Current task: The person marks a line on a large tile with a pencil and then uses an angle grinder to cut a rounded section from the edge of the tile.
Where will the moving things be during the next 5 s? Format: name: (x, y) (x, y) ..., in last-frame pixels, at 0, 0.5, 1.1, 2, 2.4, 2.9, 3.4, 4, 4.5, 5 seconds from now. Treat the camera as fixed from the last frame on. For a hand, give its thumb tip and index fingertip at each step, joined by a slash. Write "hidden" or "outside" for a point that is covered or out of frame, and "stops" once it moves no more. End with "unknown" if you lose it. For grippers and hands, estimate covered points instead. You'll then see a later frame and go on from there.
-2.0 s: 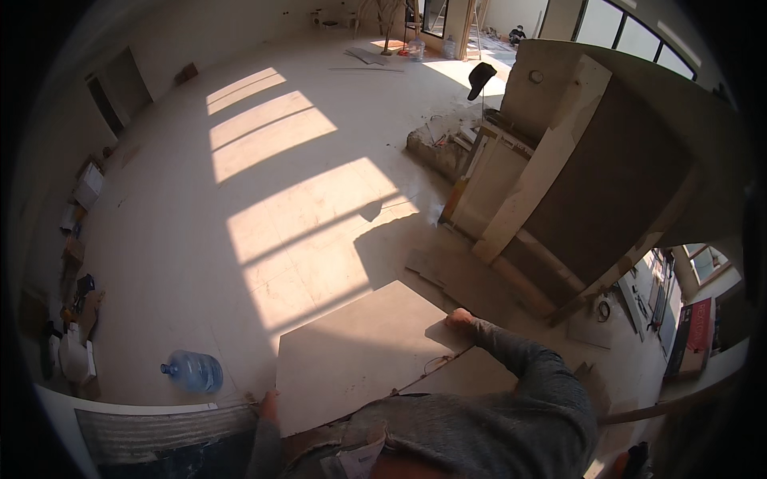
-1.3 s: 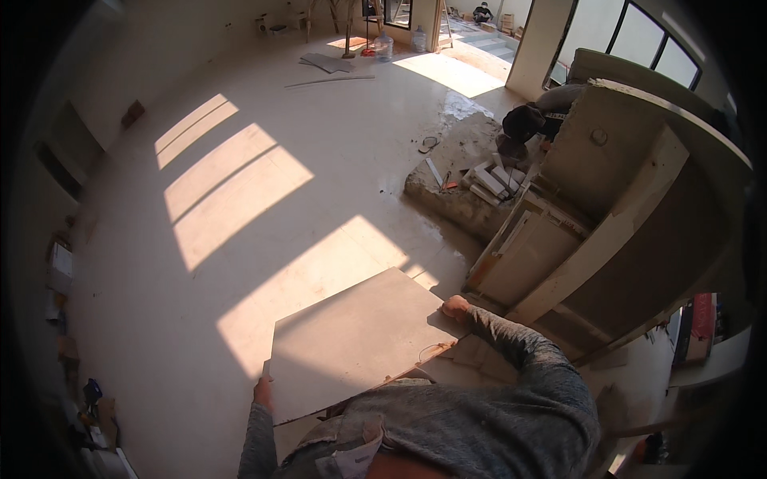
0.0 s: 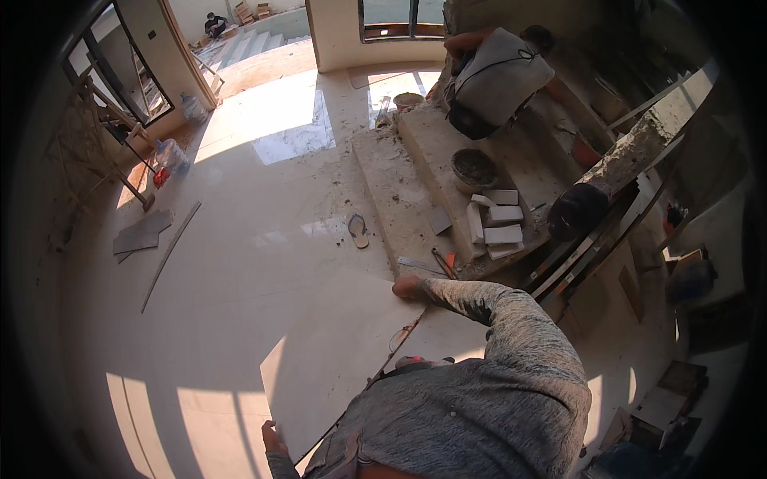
large light grey tile: (333, 357) (272, 253) (250, 153) (256, 77) (260, 65) (257, 49) (255, 43) (245, 39) (231, 38) (218, 42)
left hand: (264, 422)/(268, 421) (205, 274)/(209, 281) (197, 175)/(198, 185) (217, 87)/(217, 94) (225, 72)/(225, 78) (227, 56)/(227, 63) (230, 50)/(230, 55) (225, 46)/(225, 50) (212, 46)/(213, 50) (201, 49)/(201, 53)
right hand: (397, 298)/(396, 294) (346, 216)/(346, 218) (321, 140)/(323, 140) (305, 65)/(307, 67) (305, 55)/(308, 57) (293, 39)/(295, 41) (288, 32)/(289, 33) (272, 28)/(274, 29) (253, 27)/(255, 28) (239, 31)/(240, 32)

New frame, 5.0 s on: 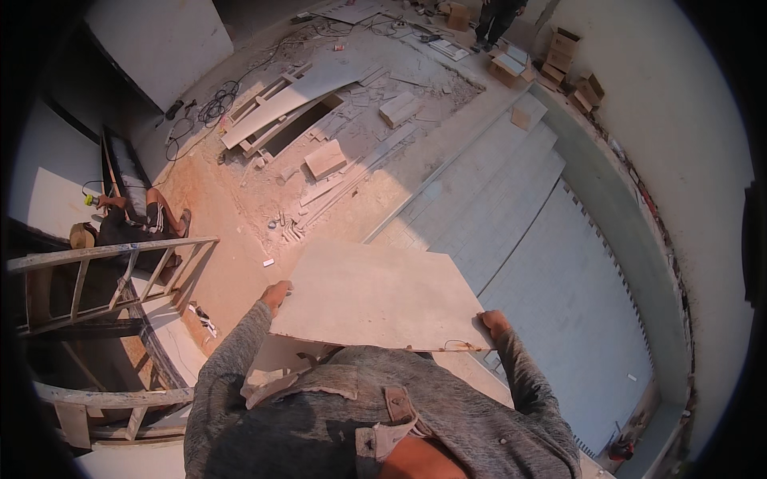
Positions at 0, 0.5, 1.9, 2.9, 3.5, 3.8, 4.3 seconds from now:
large light grey tile: (378, 296) (379, 194) (435, 78) (422, 110) (412, 125) (408, 130) (400, 140)
left hand: (294, 283)/(293, 286) (296, 177)/(295, 187) (406, 88)/(409, 97) (450, 131)/(453, 134) (447, 142)/(449, 145) (447, 146)/(453, 149) (445, 153)/(452, 161)
right hand: (482, 308)/(480, 316) (471, 190)/(472, 200) (465, 48)/(468, 52) (417, 72)/(420, 73) (409, 87)/(409, 89) (407, 93)/(406, 95) (416, 66)/(414, 67)

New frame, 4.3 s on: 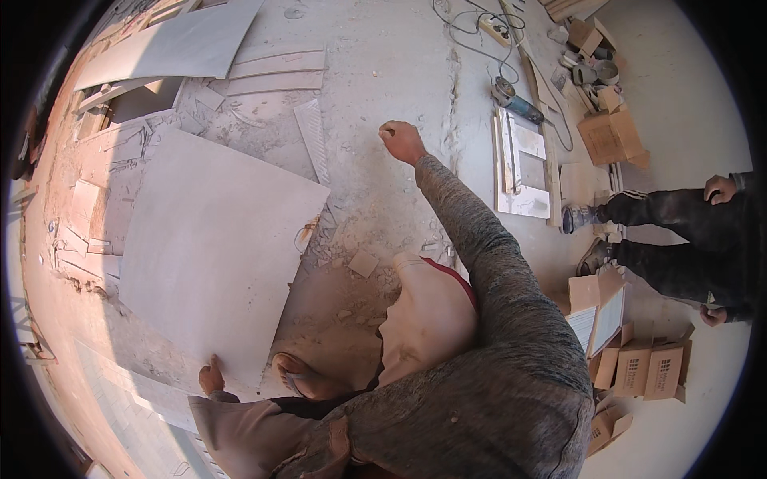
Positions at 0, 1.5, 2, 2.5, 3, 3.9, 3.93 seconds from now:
large light grey tile: (216, 245) (229, 256) stops
blue corded angle grinder: (516, 103) (524, 76) (386, 199) (346, 243) (382, 239) (382, 255) (383, 255)
left hand: (212, 354)/(215, 370) (246, 344)/(242, 350) (385, 275)/(378, 249) (330, 294)/(356, 281) (381, 310)/(381, 290) (385, 326)/(388, 307) (386, 327)/(389, 307)
right hand: (385, 133)/(386, 130) (516, 92)/(526, 78) (352, 222)/(360, 208) (330, 236)/(325, 244) (361, 239)/(364, 242) (362, 257)/(368, 253) (362, 257)/(368, 253)

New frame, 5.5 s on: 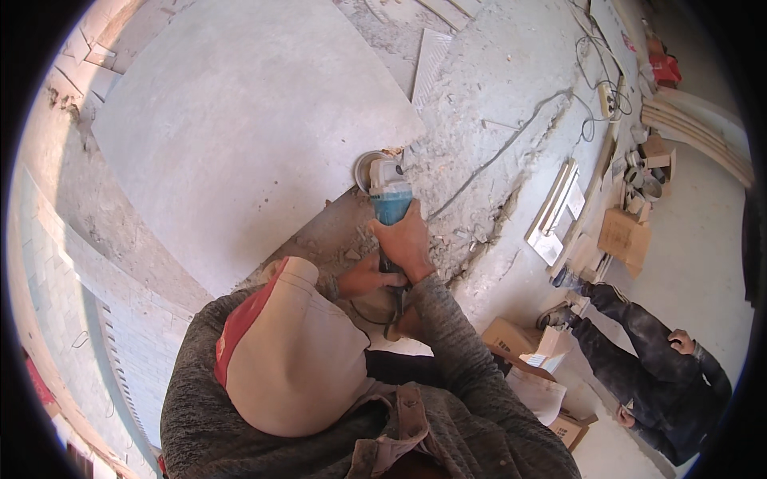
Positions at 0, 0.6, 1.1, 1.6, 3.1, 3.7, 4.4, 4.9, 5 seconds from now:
left hand: (403, 282)/(409, 258) (401, 281)/(406, 259) (401, 281)/(406, 259) (398, 285)/(401, 260) (291, 231)/(283, 186) stops

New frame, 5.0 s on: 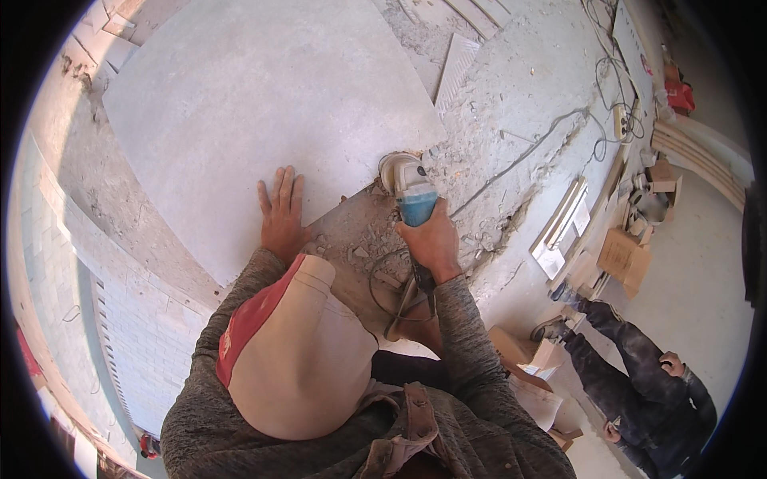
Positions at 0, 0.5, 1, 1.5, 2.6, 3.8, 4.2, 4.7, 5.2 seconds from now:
right hand: (403, 224)/(432, 208) (400, 223)/(428, 207) (398, 223)/(428, 206) (403, 221)/(431, 203) (405, 219)/(431, 202) (416, 221)/(444, 199) (415, 216)/(439, 194) stops

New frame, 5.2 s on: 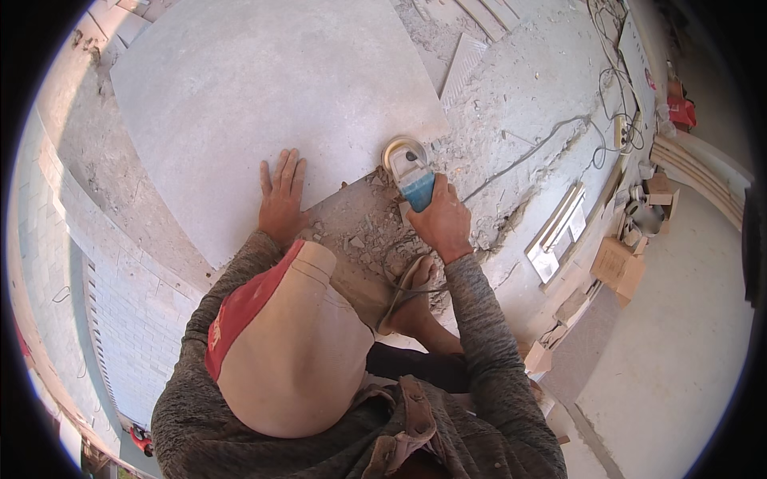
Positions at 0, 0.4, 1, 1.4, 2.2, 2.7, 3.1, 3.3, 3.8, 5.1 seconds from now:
right hand: (413, 209)/(438, 183) (414, 209)/(438, 182) (413, 208)/(440, 181) (419, 213)/(444, 191) (397, 215)/(425, 197) (395, 213)/(423, 196) (395, 212)/(423, 196) (395, 213)/(423, 196) (394, 213)/(422, 196) (403, 215)/(428, 199)

